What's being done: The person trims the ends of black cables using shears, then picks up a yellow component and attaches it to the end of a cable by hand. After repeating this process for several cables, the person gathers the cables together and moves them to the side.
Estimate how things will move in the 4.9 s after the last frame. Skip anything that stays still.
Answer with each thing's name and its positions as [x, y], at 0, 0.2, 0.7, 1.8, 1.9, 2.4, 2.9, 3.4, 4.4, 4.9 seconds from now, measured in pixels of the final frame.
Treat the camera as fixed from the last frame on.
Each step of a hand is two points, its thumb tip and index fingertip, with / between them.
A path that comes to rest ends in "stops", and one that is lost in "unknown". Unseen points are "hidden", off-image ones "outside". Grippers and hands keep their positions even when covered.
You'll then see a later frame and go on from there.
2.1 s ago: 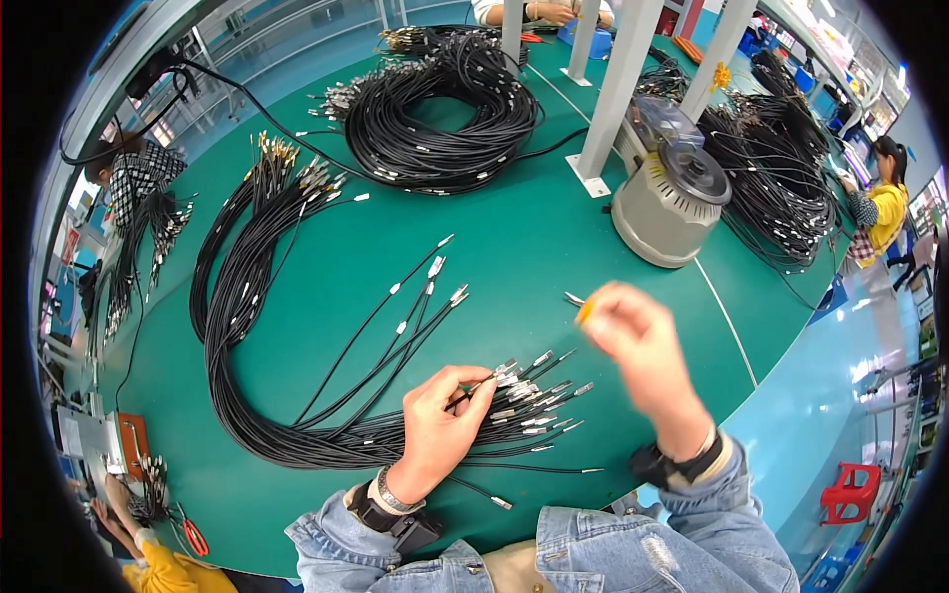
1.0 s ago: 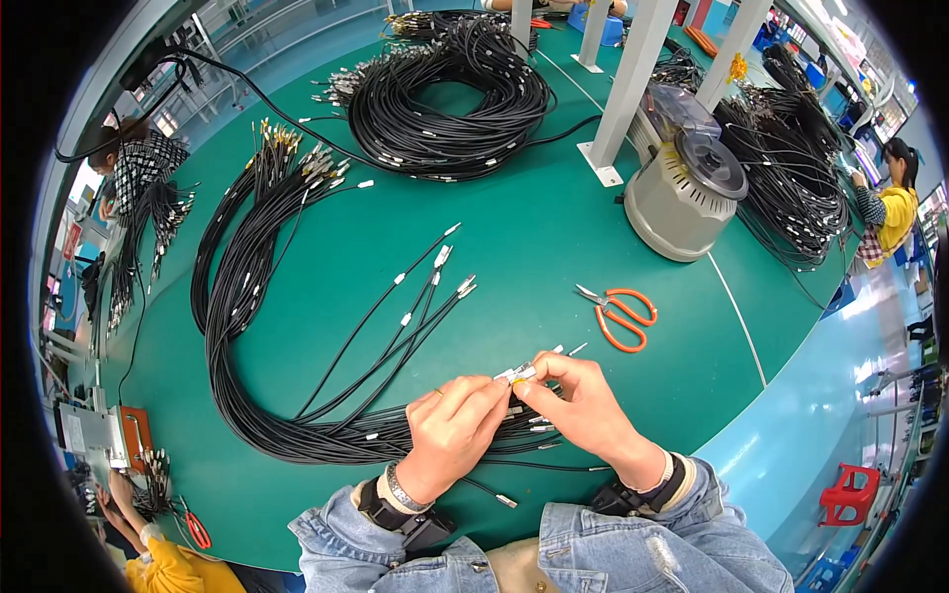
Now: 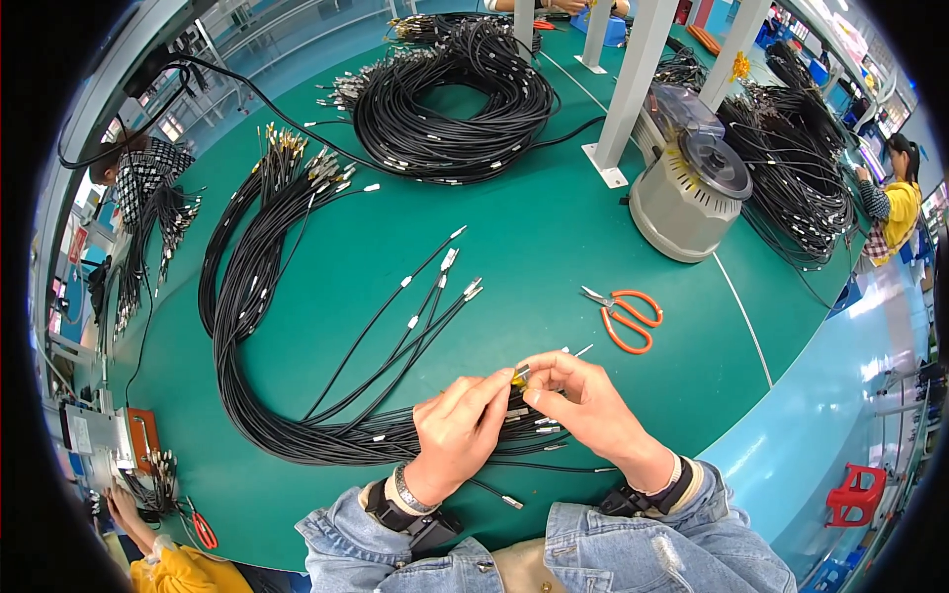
small yellow tape piece: [517, 381] [516, 381] [516, 381] [521, 390] [522, 390] [518, 388] [522, 392] [534, 388] stops
left hand: [504, 388]/[508, 373] [505, 385]/[507, 370] [503, 389]/[500, 383] [504, 392]/[502, 406] [505, 393]/[502, 407] [499, 389]/[508, 411] [514, 397]/[515, 408] [505, 410]/[509, 403] [520, 406]/[520, 390] [524, 405]/[523, 388]
right hand: [526, 394]/[522, 392] [521, 395]/[517, 391] [520, 390]/[515, 392] [519, 399]/[527, 392] [518, 400]/[526, 392] [524, 397]/[518, 389] [523, 402]/[523, 390] [538, 392]/[535, 382] [546, 393]/[540, 385] [546, 393]/[539, 388]

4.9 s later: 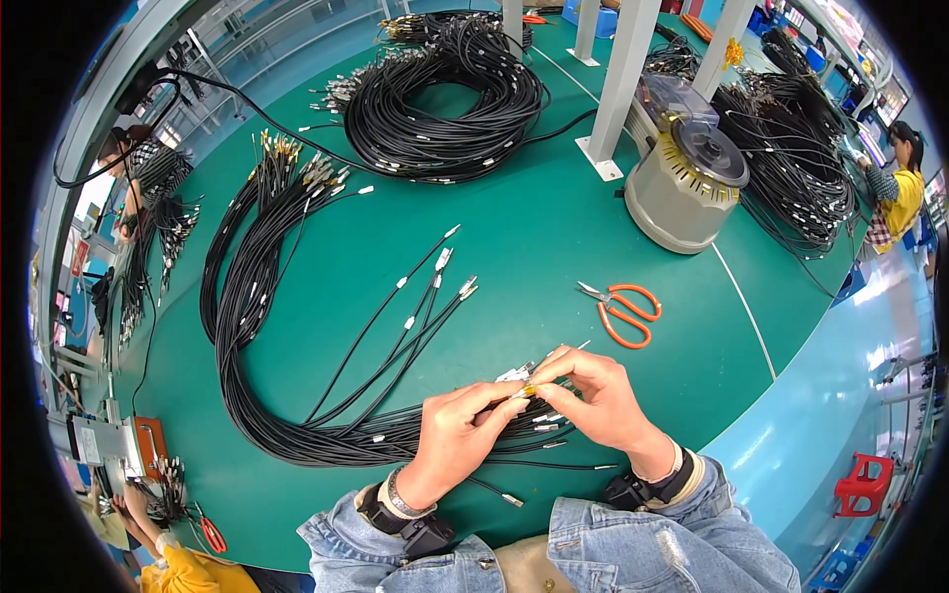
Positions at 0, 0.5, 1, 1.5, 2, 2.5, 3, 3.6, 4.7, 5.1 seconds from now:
left hand: [520, 403]/[519, 386] [522, 403]/[517, 387] [517, 403]/[515, 390] [517, 402]/[519, 384] [516, 402]/[518, 383] [517, 399]/[519, 384] [518, 402]/[522, 387] [521, 399]/[521, 387] [507, 411]/[501, 409] [484, 392]/[479, 382]
right hand: [542, 391]/[534, 386] [539, 393]/[534, 387] [540, 396]/[535, 391] [540, 397]/[535, 390] [537, 386]/[531, 383] [535, 392]/[540, 399] [533, 393]/[543, 404] [531, 390]/[535, 400] [526, 405]/[524, 405] [526, 401]/[515, 391]

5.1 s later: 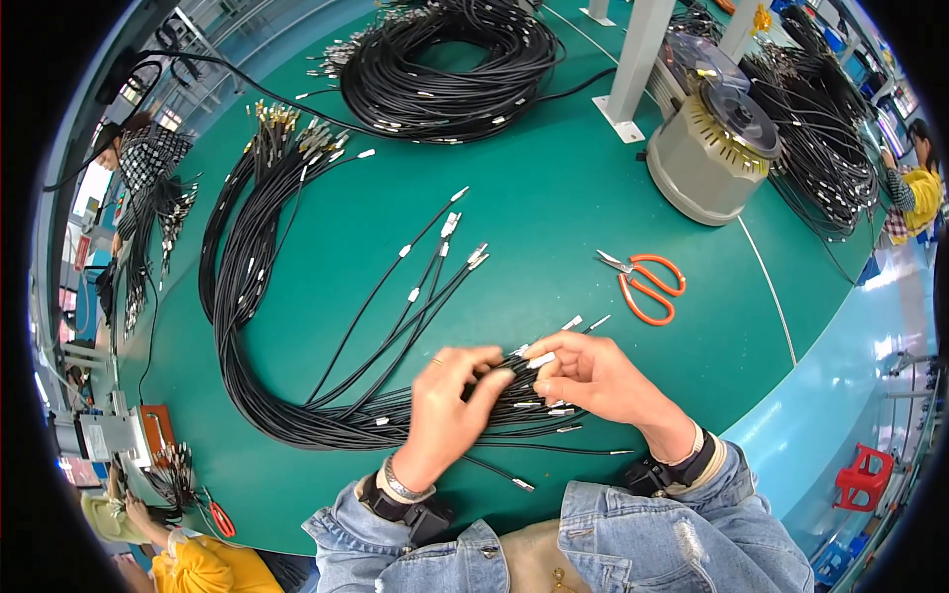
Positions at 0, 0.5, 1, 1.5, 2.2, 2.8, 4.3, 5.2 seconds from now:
black cable with metal connector: [467, 262] [467, 262] [467, 262] [466, 262] [500, 339] [515, 332] [501, 325] [497, 338]
left hand: [494, 369]/[489, 359] [425, 334]/[417, 330] [421, 326]/[416, 320] [459, 302]/[450, 301] [502, 346]/[490, 340] [521, 337]/[517, 331] [503, 334]/[499, 328] [501, 345]/[495, 338]
right hand: [539, 381]/[528, 368] [556, 351]/[545, 342] [559, 333]/[550, 326] [545, 313]/[543, 311] [529, 318]/[526, 318] [540, 313]/[535, 306] [744, 176]/[739, 179] [516, 340]/[513, 338]

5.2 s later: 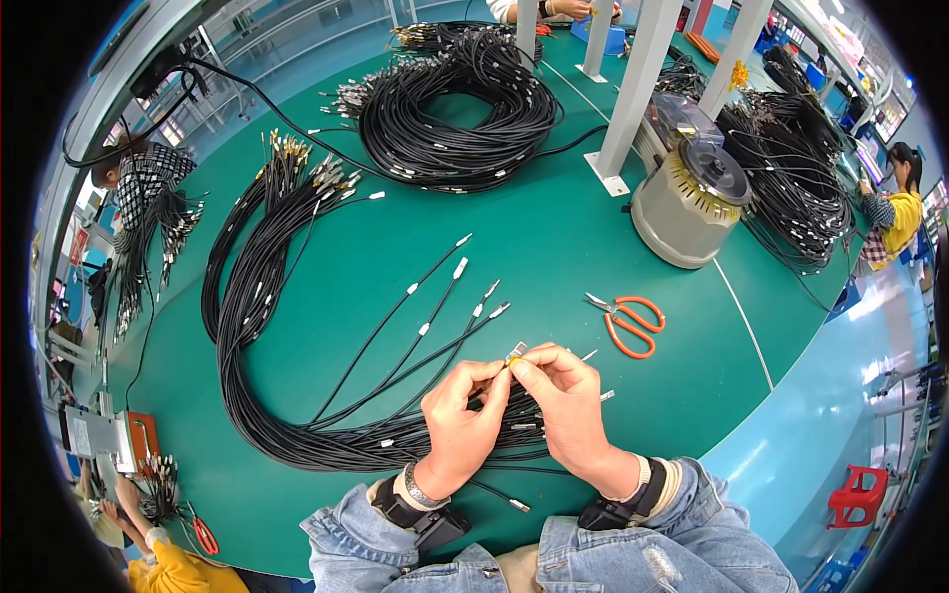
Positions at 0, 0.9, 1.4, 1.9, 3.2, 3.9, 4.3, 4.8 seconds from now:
black cable with metal connector: [501, 366] [504, 367] [499, 367] [503, 373] [514, 376] [525, 373] [506, 378] [506, 374]
left hand: [502, 374]/[497, 368] [498, 373]/[500, 357] [496, 371]/[495, 352] [506, 377]/[499, 360] [513, 380]/[507, 382] [511, 380]/[518, 375] [510, 382]/[509, 363] [505, 378]/[499, 372]
right hand: [516, 369]/[514, 368] [516, 372]/[509, 362] [516, 373]/[509, 359] [527, 371]/[526, 352] [528, 382]/[528, 382] [526, 383]/[530, 385] [524, 383]/[523, 379] [525, 380]/[521, 370]

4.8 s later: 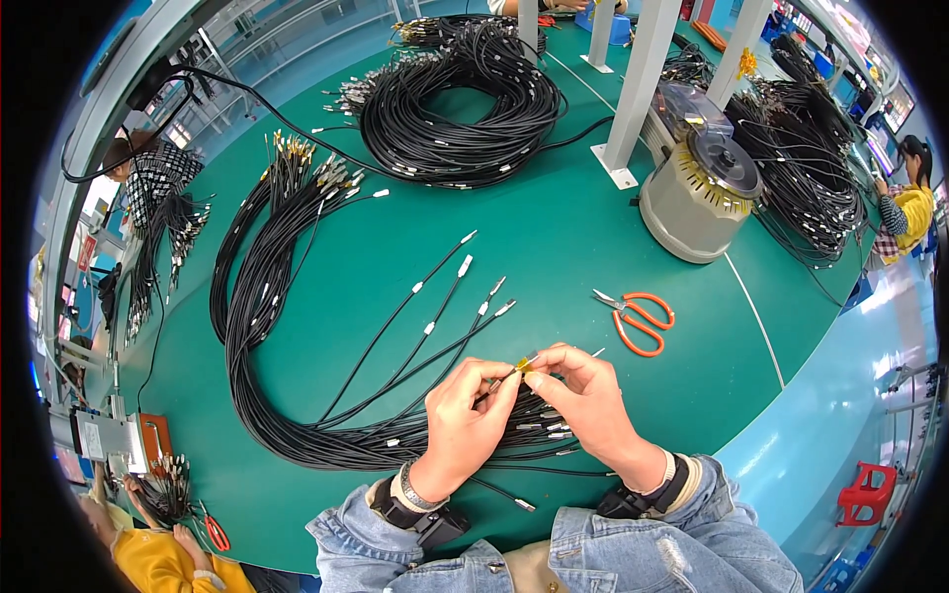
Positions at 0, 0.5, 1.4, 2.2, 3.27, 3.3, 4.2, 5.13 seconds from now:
black cable with metal connector: [510, 374] [510, 373] [511, 375] [512, 381] [519, 381] [519, 381] [526, 391] [532, 383]
small yellow tape piece: [522, 366] [519, 367] [522, 369] [519, 375] [534, 373] [534, 373] [536, 388] [537, 381]
left hand: [509, 378]/[504, 372] [508, 376]/[501, 375] [510, 378]/[501, 379] [508, 377]/[511, 391] [514, 393]/[508, 382] [511, 396]/[505, 384] [530, 399]/[528, 386] [535, 392]/[534, 377]
right hand: [530, 380]/[526, 370] [528, 382]/[526, 373] [527, 380]/[526, 378] [524, 382]/[523, 376] [547, 368]/[537, 366] [547, 369]/[537, 367] [547, 385]/[541, 374] [544, 374]/[536, 372]

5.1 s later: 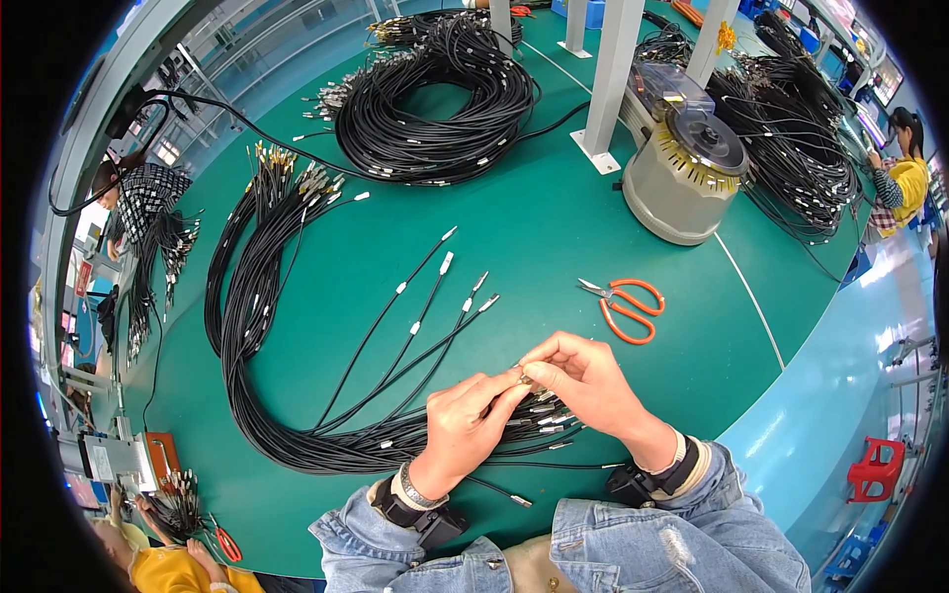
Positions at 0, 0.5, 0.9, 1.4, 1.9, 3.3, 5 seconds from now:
black cable with metal connector: [479, 311] [479, 311] [479, 311] [489, 323] [506, 374] [498, 374] [493, 379]
small yellow tape piece: hidden hidden hidden hidden hidden [740, 166] [505, 369]
right hand: [530, 369]/[523, 367] [529, 370]/[522, 370] [536, 369]/[534, 367] [541, 349]/[537, 338] [528, 367]/[516, 364] [749, 160]/[744, 164] [512, 378]/[514, 375]

